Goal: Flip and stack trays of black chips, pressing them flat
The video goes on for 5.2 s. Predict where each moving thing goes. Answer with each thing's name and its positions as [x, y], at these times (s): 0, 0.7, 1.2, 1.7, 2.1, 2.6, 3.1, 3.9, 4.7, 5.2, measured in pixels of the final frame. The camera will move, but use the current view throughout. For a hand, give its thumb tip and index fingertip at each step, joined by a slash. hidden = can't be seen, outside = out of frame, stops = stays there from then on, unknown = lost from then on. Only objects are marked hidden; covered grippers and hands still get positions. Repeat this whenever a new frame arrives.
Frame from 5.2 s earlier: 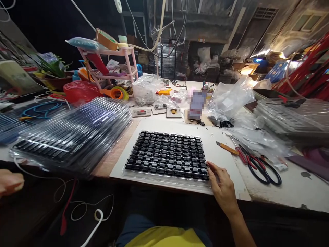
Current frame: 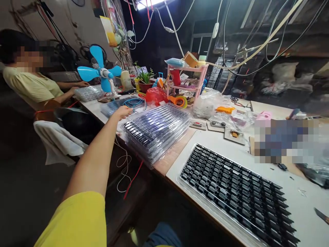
black chip strips: [231, 189] [231, 189] [237, 192] [242, 189] [246, 187] [245, 187] [243, 184] [247, 184] [244, 191] [244, 191]
left hand: [136, 106]/[135, 105] [186, 164]/[185, 158] [194, 172]/[192, 164] [197, 153]/[199, 147] [197, 152]/[196, 143] [198, 153]/[197, 143] [198, 152]/[196, 143] [198, 152]/[196, 143] [185, 177]/[188, 170] [185, 172]/[187, 166]

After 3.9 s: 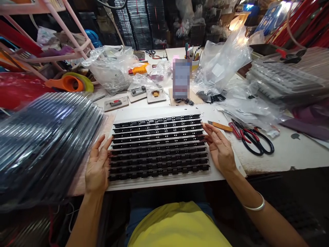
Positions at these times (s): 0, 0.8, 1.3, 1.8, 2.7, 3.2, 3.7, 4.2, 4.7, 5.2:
black chip strips: [159, 146] [158, 153] stops
clear ribbed plastic tray: [41, 141] [41, 141] [41, 141] [16, 150] [83, 111] [157, 149] stops
left hand: [106, 147]/[103, 137] [93, 193]/[103, 176] [82, 194]/[91, 178] [32, 195]/[36, 185] [51, 186]/[49, 170] [108, 176]/[109, 164] [121, 152]/[121, 140] [127, 147]/[126, 136] [123, 132]/[125, 125] [106, 145]/[109, 133]
right hand: [213, 133]/[206, 125] [211, 161]/[209, 148] unknown

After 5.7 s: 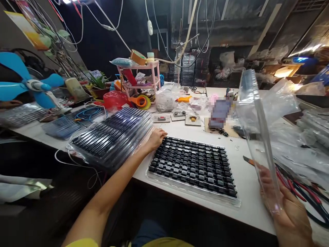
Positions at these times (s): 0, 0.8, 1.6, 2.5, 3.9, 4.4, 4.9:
black chip strips: [192, 164] [192, 164] [192, 164] [194, 198] [193, 172] stops
clear ribbed plastic tray: [192, 167] [192, 167] [192, 167] [193, 202] [193, 170] stops
clear ribbed plastic tray: hidden hidden [190, 161] [193, 196] [192, 175] stops
left hand: [168, 135]/[168, 136] [168, 136]/[169, 136] [157, 149]/[157, 143] [138, 186]/[153, 172] unknown

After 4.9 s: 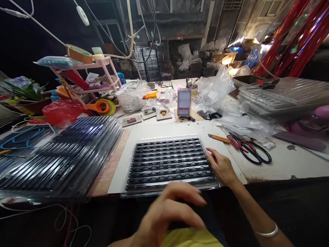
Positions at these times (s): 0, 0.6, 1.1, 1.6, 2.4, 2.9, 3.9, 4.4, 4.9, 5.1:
clear ribbed plastic tray: [170, 161] [170, 160] [168, 162] [170, 159] [215, 127] [210, 124] [197, 118] [172, 106] [172, 130] [173, 139]
right hand: [208, 153]/[206, 149] [205, 154]/[204, 147] [203, 151]/[202, 144] [203, 152]/[204, 145] [230, 146]/[228, 139] unknown

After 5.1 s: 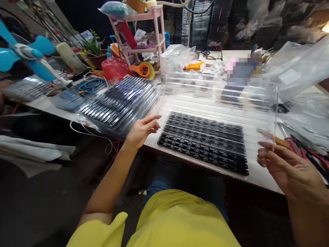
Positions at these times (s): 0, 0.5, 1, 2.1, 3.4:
black chip strips: [203, 141] [203, 141] [203, 141] [205, 155] [194, 136]
clear ribbed plastic tray: [215, 115] [201, 137] [201, 137] [207, 154] [193, 139]
clear ribbed plastic tray: [203, 143] [203, 143] [203, 143] [205, 158] [194, 134]
left hand: [158, 121]/[161, 118] [157, 136]/[157, 129] [182, 132]/[179, 118] [156, 139]/[162, 132] [177, 127]/[176, 115]
right hand: [266, 154]/[263, 143] [262, 173]/[259, 158] [214, 145]/[215, 128] [267, 168]/[256, 154] [210, 137]/[210, 124]

